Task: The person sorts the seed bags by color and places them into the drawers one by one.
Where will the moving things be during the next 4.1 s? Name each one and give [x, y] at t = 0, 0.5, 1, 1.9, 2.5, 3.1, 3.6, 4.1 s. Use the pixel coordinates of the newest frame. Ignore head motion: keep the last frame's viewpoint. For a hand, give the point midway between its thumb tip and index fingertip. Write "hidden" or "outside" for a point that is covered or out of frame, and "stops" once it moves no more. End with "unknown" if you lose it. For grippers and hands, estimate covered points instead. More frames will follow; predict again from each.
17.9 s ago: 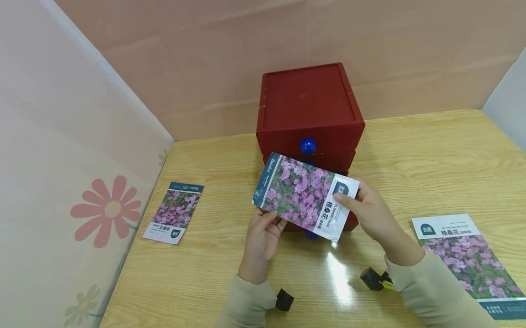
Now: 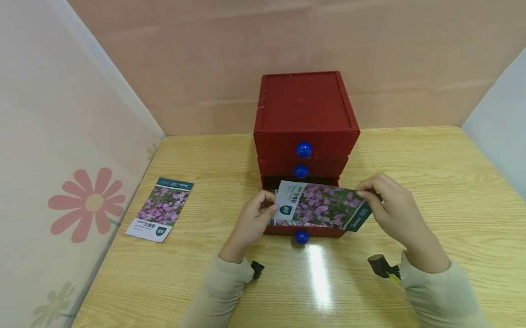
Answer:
pink flower seed packet: [320, 206] [313, 203] [308, 204] [306, 208] stops
left hand: [282, 205] [276, 206] [270, 208] [271, 213] [273, 209] [275, 197] stops
right hand: [365, 193] [357, 191] [347, 192] [342, 199] [341, 199] [341, 199] [338, 200] [336, 199]

